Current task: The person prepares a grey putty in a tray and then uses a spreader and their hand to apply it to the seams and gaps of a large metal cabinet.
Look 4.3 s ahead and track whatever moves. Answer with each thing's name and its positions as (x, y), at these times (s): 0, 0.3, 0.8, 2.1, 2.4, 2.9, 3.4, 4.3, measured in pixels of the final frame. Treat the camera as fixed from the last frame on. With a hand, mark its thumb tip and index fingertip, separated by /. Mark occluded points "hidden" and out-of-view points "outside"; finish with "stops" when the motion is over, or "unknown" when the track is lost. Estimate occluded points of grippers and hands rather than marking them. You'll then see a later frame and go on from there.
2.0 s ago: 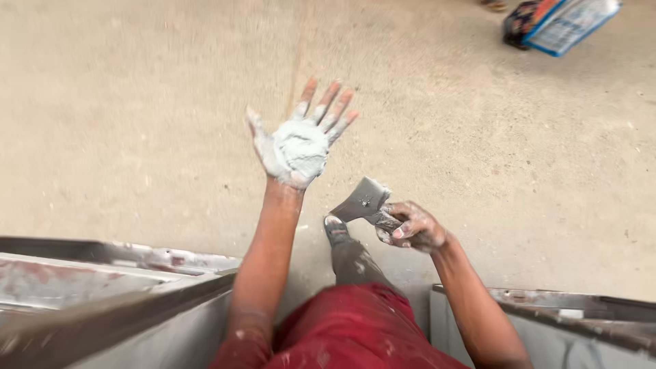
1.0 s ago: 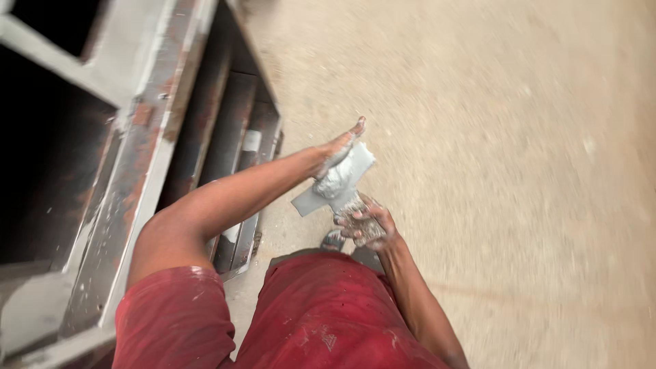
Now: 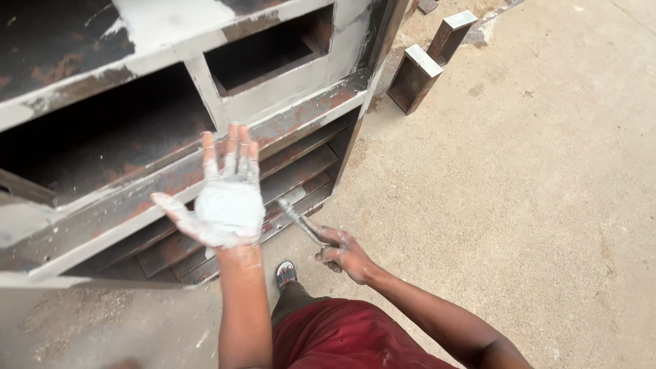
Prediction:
wide metal putty spreader: (303, 223) (335, 105) (347, 31) (248, 134) (217, 55) (315, 110) (311, 33) (85, 210)
lump of grey putty: (230, 208) (205, 169) (251, 189) (129, 312) (141, 294) (195, 246) (202, 251) (120, 341)
left hand: (139, 207)/(204, 132) (132, 141)/(191, 104) (199, 181)/(211, 150) (36, 328)/(99, 250) (57, 306)/(121, 236) (117, 248)/(167, 191) (134, 232)/(169, 190) (22, 365)/(87, 275)
right hand: (319, 254)/(309, 218) (354, 105)/(331, 103) (360, 23)/(351, 28) (255, 129)/(243, 129) (246, 64)/(235, 61) (322, 124)/(312, 108) (298, 63)/(310, 23) (159, 241)/(89, 200)

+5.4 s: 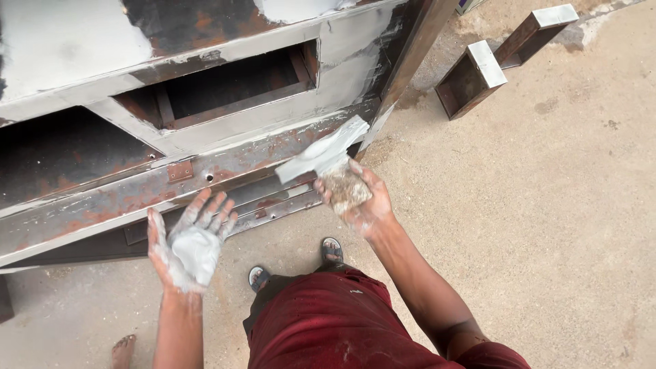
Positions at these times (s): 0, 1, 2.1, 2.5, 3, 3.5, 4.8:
wide metal putty spreader: (331, 162) (355, 54) (285, 119) (280, 172) (232, 274) (274, 143) (212, 162)
lump of grey putty: (196, 253) (216, 261) (179, 274) (175, 277) (186, 222) (162, 298) (112, 319)
left hand: (147, 211)/(209, 192) (180, 224)/(229, 204) (135, 237)/(194, 208) (124, 240)/(191, 210) (131, 188)/(187, 152) (113, 267)/(170, 234) (56, 296)/(122, 255)
right hand: (352, 163)/(327, 156) (381, 34)/(349, 50) (300, 153)/(292, 129) (304, 192)/(285, 174) (276, 292)/(241, 274) (288, 139)/(275, 137) (216, 158)/(212, 156)

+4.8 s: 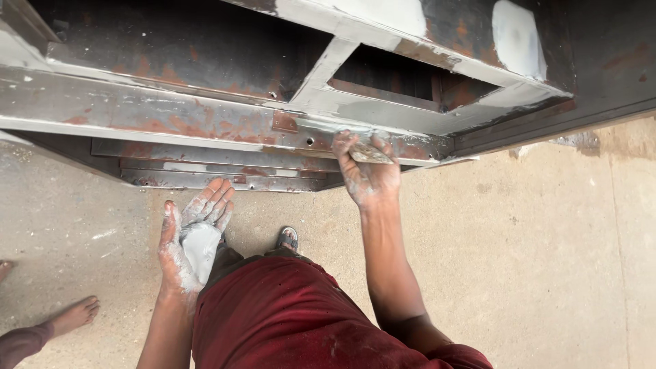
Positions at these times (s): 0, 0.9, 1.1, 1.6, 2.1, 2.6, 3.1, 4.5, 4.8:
wide metal putty spreader: (354, 136) (282, 245) (332, 160) (303, 123) (280, 118) (332, 113) (355, 102) (357, 189) (368, 151)
lump of grey putty: (201, 249) (220, 187) (174, 214) (154, 257) (146, 255) (154, 243) (178, 231) (242, 189) (245, 214)
left hand: (162, 203)/(216, 183) (175, 137)/(190, 99) (113, 163)/(178, 130) (100, 210)/(163, 181) (88, 208)/(159, 179) (95, 199)/(165, 170) (124, 180)/(190, 150) (127, 176)/(233, 73) (166, 184)/(235, 111)
right hand: (370, 137)/(349, 130) (317, 276)/(283, 244) (356, 168)/(330, 156) (321, 134)/(300, 122) (294, 120)/(283, 111) (343, 106)/(324, 101) (390, 112)/(359, 94) (357, 231)/(349, 184) (387, 159)/(362, 149)

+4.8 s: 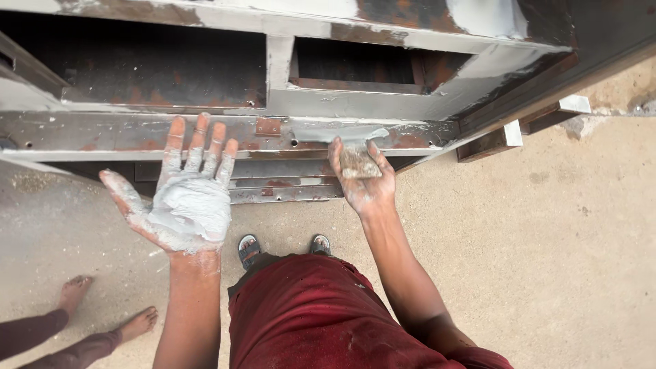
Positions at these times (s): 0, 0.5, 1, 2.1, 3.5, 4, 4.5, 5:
wide metal putty spreader: (348, 144) (348, 104) (288, 70) (306, 172) (393, 180) (343, 200) (332, 226) (438, 131)
lump of grey putty: (193, 209) (151, 222) (95, 242) (286, 151) (259, 179) (279, 172) (323, 162) (314, 208)
left hand: (95, 182)/(181, 117) (49, 204)/(137, 134) outside/(84, 148) (256, 164)/(241, 61) (212, 108)/(287, 98) (265, 116)/(314, 107) (310, 101)/(341, 102) (292, 157)/(318, 148)
right hand: (367, 148)/(343, 143) (369, 102)/(337, 90) (316, 51)/(282, 57) (306, 237)/(296, 195) (400, 229)/(392, 192) (346, 243)/(349, 203) (363, 264)/(337, 232) (456, 133)/(435, 125)

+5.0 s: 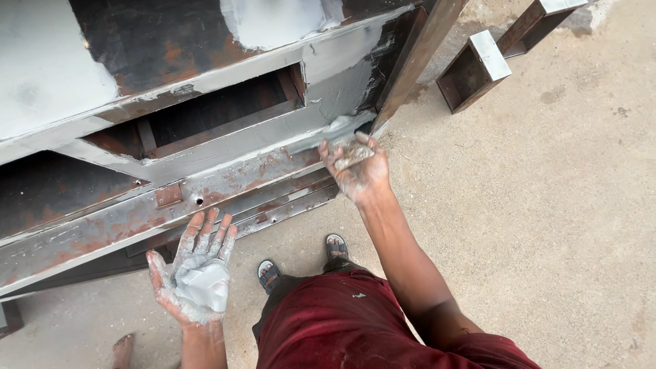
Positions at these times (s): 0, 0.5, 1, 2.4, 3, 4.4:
wide metal putty spreader: (338, 138) (344, 71) (323, 62) (309, 82) (229, 137) (244, 228)
lump of grey putty: (203, 285) (175, 296) (162, 304) (138, 301) (113, 306) (154, 310)
left hand: (144, 253)/(201, 215) (109, 269)/(174, 224) (88, 281)/(162, 225) (45, 292)/(115, 222) (21, 298)/(92, 233) (25, 269)/(145, 182)
right hand: (356, 135)/(334, 133) (374, 34)/(341, 50) (369, 90)/(327, 71) (311, 136)/(297, 97) (243, 173)/(209, 149) (302, 250)/(250, 245)

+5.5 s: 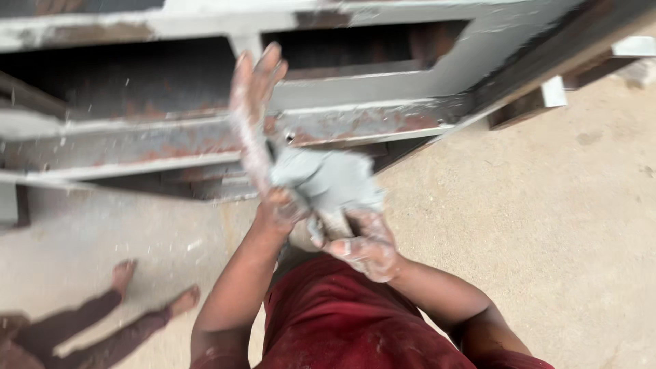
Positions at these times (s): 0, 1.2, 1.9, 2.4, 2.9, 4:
wide metal putty spreader: (328, 192) (462, 73) (351, 220) (310, 199) (422, 73) (298, 211)
lump of grey putty: (313, 172) (275, 186) (343, 202) (307, 196) (225, 176) (270, 186)
left hand: (285, 198)/(246, 81) (182, 151)/(282, 73) (346, 105)/(330, 103) (295, 252)/(239, 84) (114, 135)/(218, 63) (276, 134)/(306, 165)
right hand: (337, 249)/(328, 231) (442, 113)/(460, 68) (382, 267)/(357, 252) (328, 242)/(309, 191) (407, 140)/(409, 86) (325, 238)/(307, 202)

